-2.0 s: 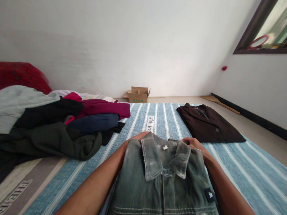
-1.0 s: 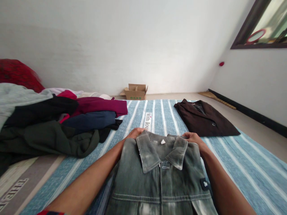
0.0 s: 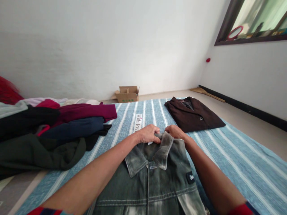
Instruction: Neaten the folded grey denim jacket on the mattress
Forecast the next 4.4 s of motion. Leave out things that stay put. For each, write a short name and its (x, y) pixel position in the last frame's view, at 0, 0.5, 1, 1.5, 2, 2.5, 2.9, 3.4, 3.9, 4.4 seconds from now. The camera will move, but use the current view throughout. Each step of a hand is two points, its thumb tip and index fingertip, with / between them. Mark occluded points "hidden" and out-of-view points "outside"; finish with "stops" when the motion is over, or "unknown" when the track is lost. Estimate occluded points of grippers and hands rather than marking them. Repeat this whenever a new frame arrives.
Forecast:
folded grey denim jacket: (149, 184) (149, 184) (149, 184) (149, 181) (149, 178) (149, 180) (150, 180) (151, 181) stops
left hand: (161, 143)/(157, 139) (160, 141)/(156, 138) (160, 140)/(155, 137) (161, 138)/(155, 137) (160, 136)/(154, 137) (160, 134)/(154, 136) (169, 129)/(166, 131) (175, 144)/(173, 142) (176, 138)/(176, 137) (176, 142)/(176, 140)
right hand: (166, 138)/(168, 138) (161, 141)/(160, 139) (154, 134)/(156, 136) (161, 137)/(160, 137) (175, 137)/(176, 136) (181, 145)/(179, 143) (178, 142)/(177, 146) (181, 139)/(180, 150) (171, 147)/(171, 150) (177, 147)/(172, 145)

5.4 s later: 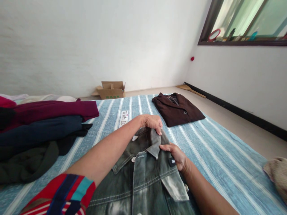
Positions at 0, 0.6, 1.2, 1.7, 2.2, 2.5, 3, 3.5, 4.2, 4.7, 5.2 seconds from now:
folded grey denim jacket: (139, 177) (140, 178) (138, 190) (145, 194) (139, 197) (134, 201) (136, 192) (130, 198) (130, 198) (132, 198) (127, 203)
left hand: (161, 136)/(160, 134) (161, 136)/(160, 134) (160, 154)/(159, 150) outside/(165, 175) (94, 173)/(94, 174) (97, 167)/(94, 169) (97, 168)/(99, 162) (92, 156)/(95, 161) (108, 152)/(115, 145) (108, 149)/(114, 144) (103, 155)/(109, 145)
right hand: (160, 148)/(157, 148) (162, 145)/(160, 146) (160, 147)/(160, 147) (165, 153)/(168, 147) (165, 154)/(168, 146) (131, 146)/(128, 146) (123, 147)/(113, 148) (114, 152)/(112, 146) (118, 144)/(115, 139) (117, 143)/(116, 139) (94, 151)/(108, 149)

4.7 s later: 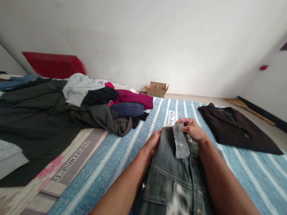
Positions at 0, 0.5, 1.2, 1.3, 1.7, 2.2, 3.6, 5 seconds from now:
folded grey denim jacket: (187, 179) (188, 179) (188, 183) (189, 183) (191, 183) (191, 183) (185, 178) (186, 178)
left hand: (170, 132)/(172, 130) (167, 135)/(170, 130) (170, 138)/(171, 132) (169, 141)/(171, 134) (175, 140)/(175, 138) (169, 137)/(173, 140) (164, 143)/(169, 142) (162, 136)/(158, 130)
right hand: (177, 131)/(176, 127) (171, 129)/(175, 132) (169, 131)/(167, 131) (169, 131)/(166, 130) (168, 129)/(166, 128) (165, 131)/(164, 131) (216, 143)/(215, 149) (214, 151)/(214, 146)

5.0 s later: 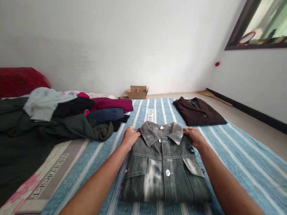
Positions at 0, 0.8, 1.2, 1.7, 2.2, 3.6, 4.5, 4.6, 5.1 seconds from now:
right hand: (183, 134)/(183, 130) (181, 132)/(180, 129) (177, 132)/(172, 128) (161, 140)/(159, 138) (160, 139)/(161, 138) unknown

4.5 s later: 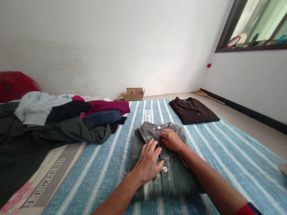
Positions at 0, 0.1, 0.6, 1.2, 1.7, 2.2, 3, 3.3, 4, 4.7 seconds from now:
left hand: (161, 162)/(162, 151) (161, 161)/(163, 150) (162, 159)/(162, 149) (169, 162)/(161, 147) (170, 161)/(161, 146) (171, 161)/(161, 146) (172, 162)/(163, 146) (171, 160)/(162, 145) (176, 157)/(166, 144) (175, 158)/(165, 144)
right hand: (163, 139)/(160, 140) (163, 139)/(160, 138) (167, 141)/(167, 135) (171, 147)/(169, 144) (171, 143)/(169, 145) (170, 141)/(167, 141) (176, 149)/(171, 149) (197, 141)/(194, 142) (194, 153)/(192, 155) (194, 158)/(193, 158)

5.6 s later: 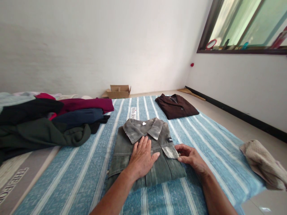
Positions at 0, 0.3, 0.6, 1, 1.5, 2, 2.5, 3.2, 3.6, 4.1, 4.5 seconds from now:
right hand: (179, 160)/(175, 150) (179, 160)/(177, 151) (180, 159)/(177, 151) (180, 155)/(177, 152) (179, 155)/(177, 153) (176, 152)/(176, 151) (175, 148)/(176, 150) stops

